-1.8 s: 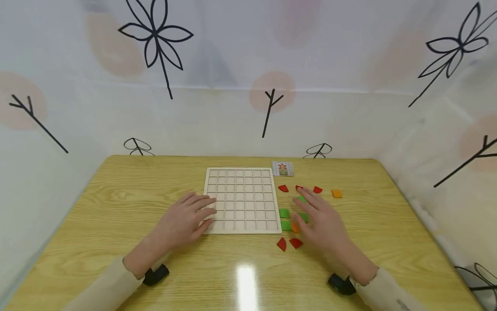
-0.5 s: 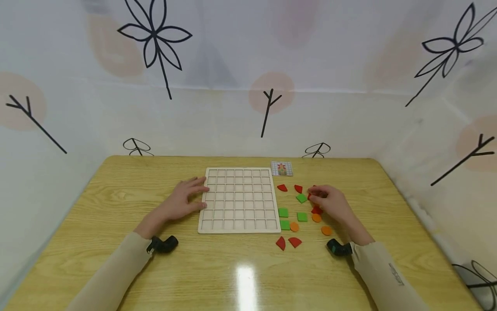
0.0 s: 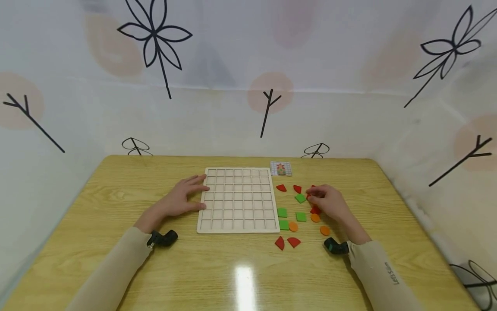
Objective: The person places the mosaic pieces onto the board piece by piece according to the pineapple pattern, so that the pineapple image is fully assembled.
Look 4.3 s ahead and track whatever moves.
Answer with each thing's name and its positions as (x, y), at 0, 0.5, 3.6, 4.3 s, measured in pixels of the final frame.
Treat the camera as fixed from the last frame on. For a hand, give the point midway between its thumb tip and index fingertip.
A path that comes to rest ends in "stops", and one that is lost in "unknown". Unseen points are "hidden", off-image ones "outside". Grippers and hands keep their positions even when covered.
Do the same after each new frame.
red triangle tile: (308, 197) (310, 196) (238, 180) (238, 180)

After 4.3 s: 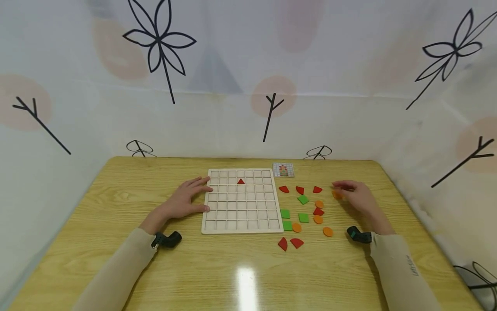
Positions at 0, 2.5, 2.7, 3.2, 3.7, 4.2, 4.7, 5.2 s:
orange square tile: (336, 194) (241, 186) stops
right hand: (345, 187) (253, 186) (252, 187) (253, 186) (276, 177) (322, 178) (328, 184) (326, 188)

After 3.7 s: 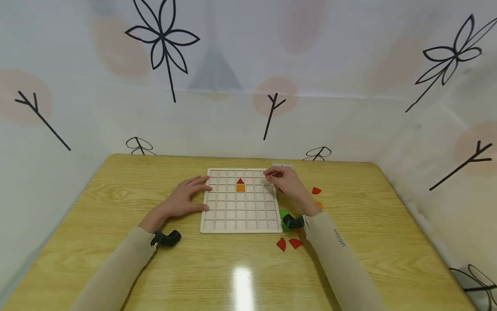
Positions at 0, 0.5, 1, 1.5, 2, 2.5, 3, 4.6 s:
red quarter-circle tile: (316, 190) (316, 190) (316, 190) (316, 190) (315, 192) (308, 187) (268, 184) (249, 188)
right hand: (276, 176) (321, 179) (327, 185) (325, 189) (326, 192) (317, 186) (280, 182) (259, 187)

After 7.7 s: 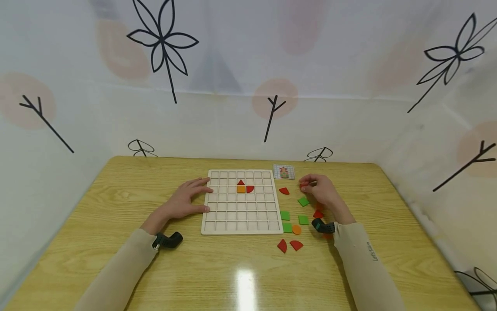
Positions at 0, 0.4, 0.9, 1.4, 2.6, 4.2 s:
red quarter-circle tile: hidden (289, 182) (255, 183) (235, 186) stops

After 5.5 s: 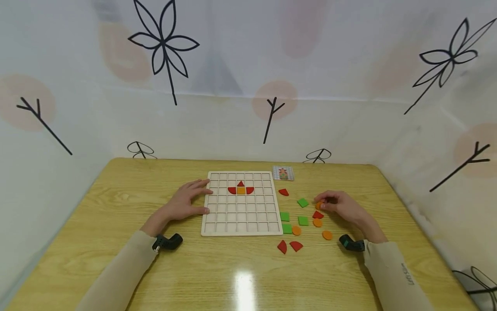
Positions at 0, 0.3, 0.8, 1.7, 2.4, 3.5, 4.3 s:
orange round tile: (318, 206) (320, 200) (302, 192) (250, 196) (243, 199) stops
right hand: (329, 204) (330, 197) (311, 191) (261, 196) (253, 199) (267, 188) (295, 190)

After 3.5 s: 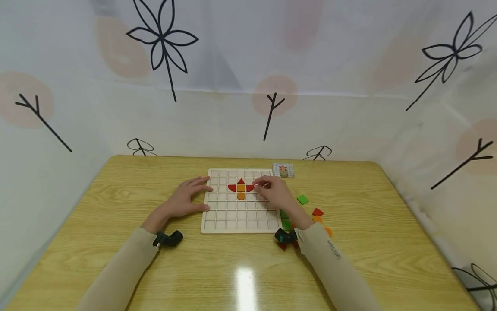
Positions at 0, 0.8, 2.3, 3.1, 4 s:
red quarter-circle tile: hidden (283, 189) (283, 184) (258, 190) (251, 195)
right hand: (267, 186) (295, 187) (291, 186) (270, 191) (263, 195)

